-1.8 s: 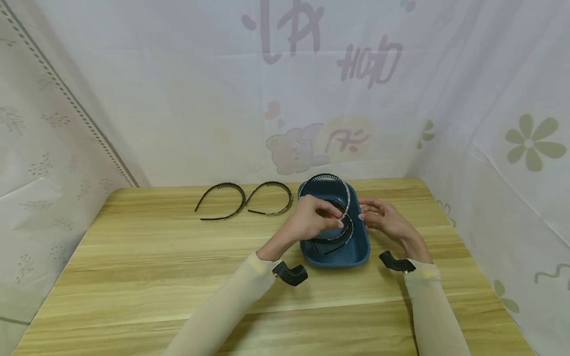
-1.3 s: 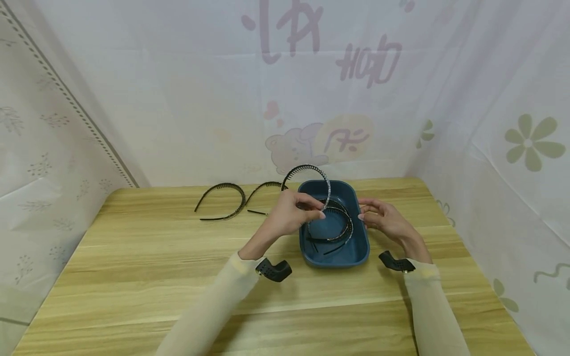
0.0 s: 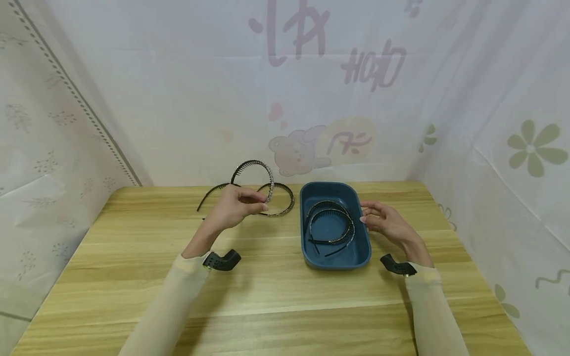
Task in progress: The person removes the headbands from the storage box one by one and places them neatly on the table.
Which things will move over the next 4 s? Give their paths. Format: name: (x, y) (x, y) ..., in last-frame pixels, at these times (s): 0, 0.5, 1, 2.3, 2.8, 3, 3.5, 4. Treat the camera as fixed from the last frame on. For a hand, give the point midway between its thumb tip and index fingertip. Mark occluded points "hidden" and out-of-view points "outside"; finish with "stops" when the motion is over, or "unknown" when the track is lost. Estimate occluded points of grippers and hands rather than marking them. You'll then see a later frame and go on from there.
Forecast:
black toothed headband with rhinestones: (253, 182) (234, 182) (222, 184) (176, 194) (176, 202) stops
left hand: (260, 206) (238, 204) (221, 207) (174, 215) (171, 220) (172, 221) (171, 218) (171, 207)

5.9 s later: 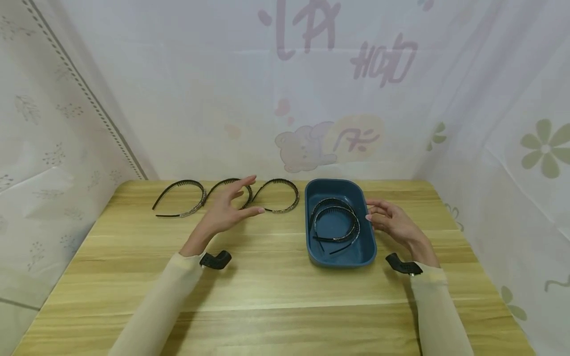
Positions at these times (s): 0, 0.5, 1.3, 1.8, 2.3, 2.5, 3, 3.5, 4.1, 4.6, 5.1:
left hand: (252, 193) (275, 197) (302, 204) (322, 209) (340, 215) (345, 218) (350, 226) (351, 238) (350, 245) (349, 249) (344, 240)

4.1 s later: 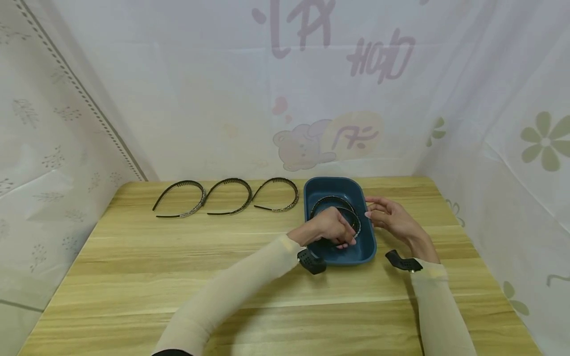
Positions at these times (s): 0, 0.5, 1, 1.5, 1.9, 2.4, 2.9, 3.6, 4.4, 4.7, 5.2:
black toothed headband with rhinestones: (338, 227) (344, 228) (340, 219) (341, 213) (338, 208) (324, 206) (305, 204) (279, 206) (272, 223) (273, 229) (270, 234)
left hand: (349, 243) (349, 247) (343, 239) (342, 236) (337, 233) (324, 234) (306, 232) (283, 233) (271, 247) (271, 253) (269, 259)

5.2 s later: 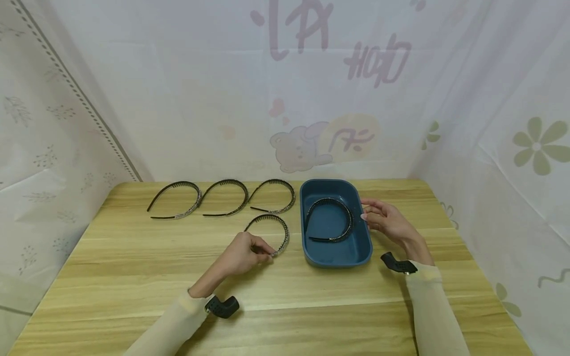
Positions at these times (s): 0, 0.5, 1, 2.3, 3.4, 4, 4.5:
left hand: (265, 260) (265, 257) (269, 241) (308, 211) (338, 218) (340, 226) (338, 232)

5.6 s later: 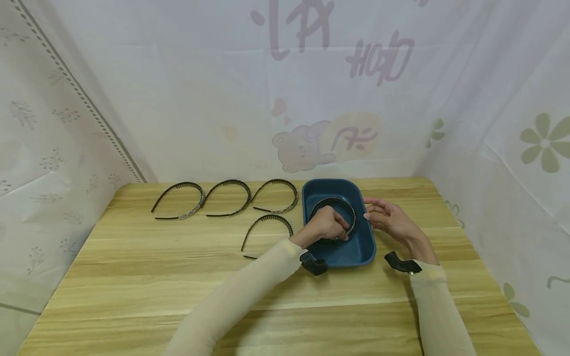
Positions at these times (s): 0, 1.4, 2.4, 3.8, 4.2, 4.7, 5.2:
black toothed headband with rhinestones: (333, 219) (339, 209) (330, 202) (284, 204) (264, 207) (241, 211) (221, 222)
left hand: (343, 236) (344, 228) (337, 225) (292, 227) (272, 227) (249, 232) (227, 243)

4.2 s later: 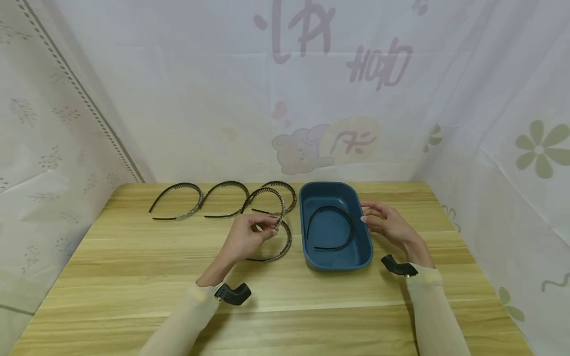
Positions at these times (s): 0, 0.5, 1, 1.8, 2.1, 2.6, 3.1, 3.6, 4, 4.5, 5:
black toothed headband with rhinestones: (264, 208) (240, 212) (220, 223) (211, 242) stops
left hand: (271, 229) (247, 233) (226, 244) (212, 264) (213, 263) (212, 250) (218, 237) (229, 225) (242, 218) (260, 212) (276, 208)

